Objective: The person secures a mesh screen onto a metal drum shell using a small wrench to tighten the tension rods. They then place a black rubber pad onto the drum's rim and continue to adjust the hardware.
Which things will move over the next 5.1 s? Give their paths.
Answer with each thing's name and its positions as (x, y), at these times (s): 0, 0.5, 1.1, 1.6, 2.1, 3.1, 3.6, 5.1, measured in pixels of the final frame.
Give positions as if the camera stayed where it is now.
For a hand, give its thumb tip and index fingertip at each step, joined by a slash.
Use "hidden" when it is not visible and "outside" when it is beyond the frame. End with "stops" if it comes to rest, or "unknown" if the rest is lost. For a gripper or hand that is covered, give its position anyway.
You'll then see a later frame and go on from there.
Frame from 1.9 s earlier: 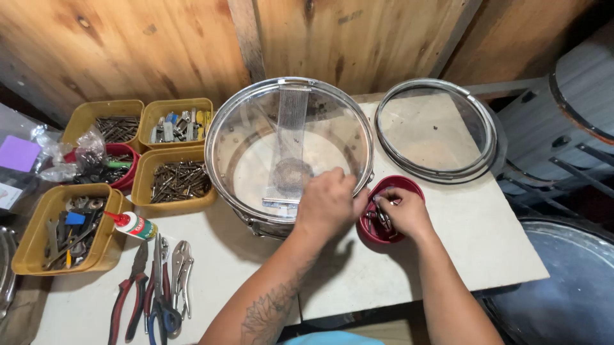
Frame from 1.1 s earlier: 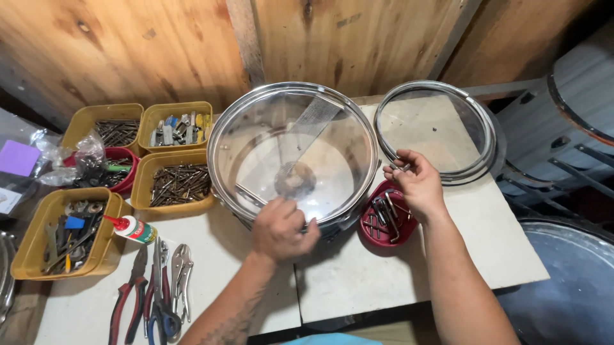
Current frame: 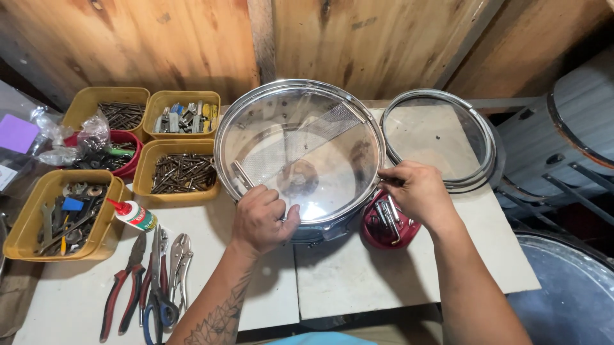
small metal socket wrench: (383, 178) (379, 178) (396, 171) (382, 179) hidden hidden hidden hidden
left hand: (296, 206)/(275, 219) (338, 195)/(330, 193) (375, 192)/(396, 175) (383, 190)/(392, 180) (388, 189)/(385, 180) (390, 174)/(380, 172) (395, 176)/(388, 176) (399, 180)/(392, 182)
right hand: (383, 185)/(379, 172) (397, 184)/(378, 177) (403, 185)/(397, 173) (382, 229)/(378, 221) (382, 230)/(379, 223) (381, 229)/(380, 223) (381, 230)/(380, 224) (375, 199)/(377, 189)

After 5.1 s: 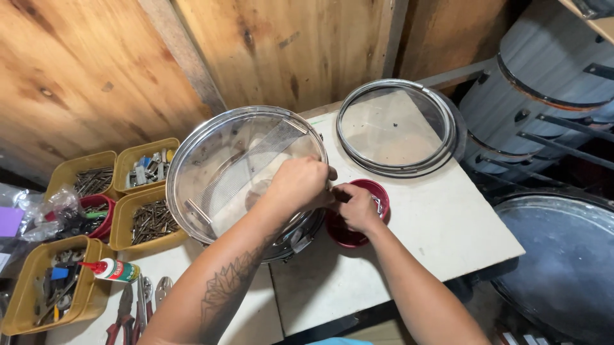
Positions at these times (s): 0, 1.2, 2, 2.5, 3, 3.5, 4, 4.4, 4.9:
small metal socket wrench: hidden (310, 176) (297, 194) (289, 192) (289, 192) (290, 193) hidden hidden hidden
metal tension rod: hidden (328, 191) (329, 193) (330, 193) (332, 192) (333, 192) (331, 185) (354, 206) hidden
left hand: (329, 181)/(327, 184) (309, 151)/(308, 163) (306, 188)/(305, 193) (299, 185)/(297, 191) (299, 188)/(298, 194) (300, 188)/(299, 194) (312, 192)/(305, 194) (313, 207)/(309, 207) (279, 250)/(265, 248)
right hand: (330, 202)/(330, 192) (330, 197)/(328, 192) (331, 201)/(330, 189) (331, 198)/(327, 190) (332, 199)/(330, 190) (336, 195)/(330, 184) (341, 171)/(341, 170) (352, 216)/(356, 210) (354, 211)/(356, 204)

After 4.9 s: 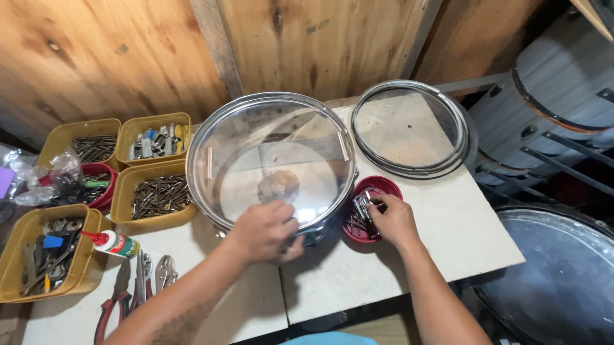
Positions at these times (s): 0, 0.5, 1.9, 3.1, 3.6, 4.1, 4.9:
left hand: (300, 238)/(287, 234) (292, 197)/(300, 171) (360, 178)/(358, 183) (364, 174)/(337, 179) (366, 183)/(356, 176) (354, 171)/(349, 171) (337, 176)/(336, 171)
right hand: (369, 206)/(370, 200) (343, 200)/(347, 190) (349, 197)/(347, 188) (352, 203)/(349, 198) (355, 204)/(355, 203) (348, 197)/(348, 193) (349, 191)/(346, 185)

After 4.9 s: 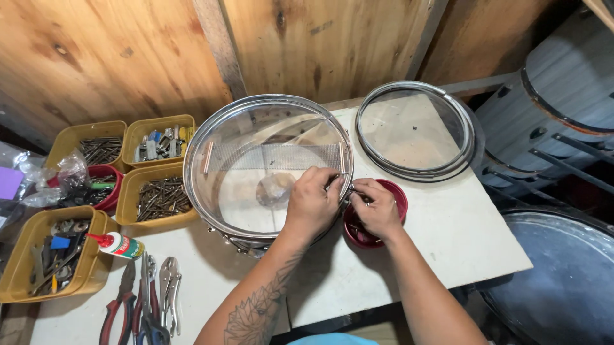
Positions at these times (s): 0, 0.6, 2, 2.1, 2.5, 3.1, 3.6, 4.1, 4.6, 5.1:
chrome snare drum with clear head: (268, 169) (268, 169) (268, 169) (268, 169) (268, 169) (268, 169) (268, 169) (268, 169) (269, 171) (287, 172)
small metal socket wrench: (331, 181) (332, 182) hidden hidden hidden hidden hidden (357, 195) (383, 166) (377, 172)
metal tension rod: (352, 191) (352, 190) (350, 191) (349, 191) (350, 187) (350, 180) (372, 200) hidden hidden hidden
left hand: (340, 180)/(338, 175) (341, 182)/(338, 177) (340, 182)/(337, 178) (340, 183)/(338, 178) (341, 184)/(339, 177) (342, 184)/(341, 176) (351, 192)/(351, 189) (352, 197)/(353, 193) (338, 217)/(333, 216) (304, 234)/(285, 239)
right hand: (352, 194)/(349, 188) (351, 195)/(349, 188) (350, 196)/(350, 187) (349, 195)/(351, 186) (350, 187)/(353, 180) (352, 173)/(355, 169) (375, 205)/(376, 198) (355, 202)/(355, 189) (378, 171)/(383, 158) (375, 178)/(382, 165)

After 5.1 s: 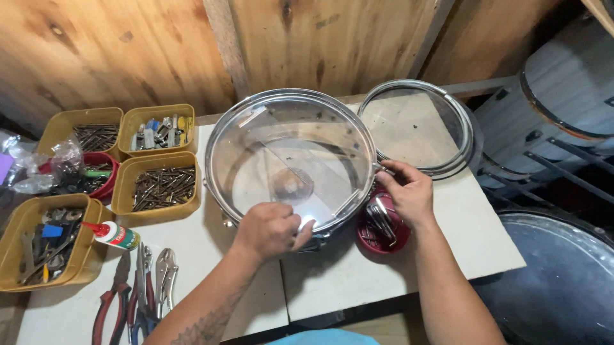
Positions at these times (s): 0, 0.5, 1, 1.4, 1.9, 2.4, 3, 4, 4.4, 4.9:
chrome snare drum with clear head: (291, 165) (278, 160) stops
small metal socket wrench: (380, 168) (358, 179) (364, 188) (362, 192) hidden hidden hidden hidden hidden (354, 167)
left hand: (308, 227)/(288, 232) (273, 194)/(257, 206) (360, 188)/(367, 180) (353, 189)/(364, 186) (365, 189)/(364, 180) (381, 190)/(365, 189) (380, 191)/(364, 188) (379, 196)/(364, 180) (376, 195)/(367, 178) (360, 171)/(350, 182)
right hand: (378, 173)/(385, 161) (353, 187)/(360, 176) (360, 189)/(361, 185) (355, 191)/(358, 189) (354, 193)/(356, 190) (358, 209)/(360, 202) (360, 212)/(358, 204) (363, 212)/(359, 206) (358, 210)/(358, 206) (355, 199)/(354, 190)

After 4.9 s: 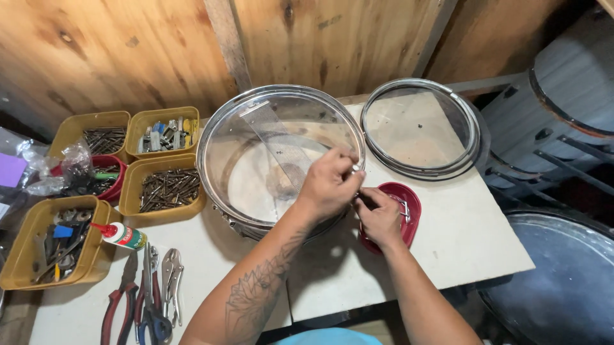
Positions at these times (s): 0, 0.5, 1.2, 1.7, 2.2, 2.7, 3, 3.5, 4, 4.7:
chrome snare drum with clear head: (281, 159) (281, 159) (281, 159) (281, 159) (281, 159) (276, 165) (272, 166) (267, 168) stops
small metal socket wrench: (355, 169) (340, 163) (337, 161) (356, 166) (368, 187) (383, 172) (365, 174) (351, 175) (353, 171) (356, 176)
metal tension rod: (357, 196) (358, 194) (363, 182) (384, 204) hidden hidden hidden hidden hidden hidden
left hand: (361, 173)/(351, 184) (339, 168)/(332, 162) (340, 163)/(339, 155) (358, 171)/(355, 162) (363, 193)/(367, 185) (330, 215)/(329, 213) (302, 234)/(292, 228) (295, 237)/(275, 232) (278, 196)/(275, 201) (267, 185)/(268, 195)
right hand: (358, 201)/(356, 192) (359, 201)/(359, 192) (362, 183)/(365, 178) (384, 210)/(387, 206) (372, 189)/(371, 181) (389, 175)/(393, 161) (371, 175)/(368, 166) (356, 181)/(353, 172) (361, 179)/(357, 191) (351, 181)/(357, 175)

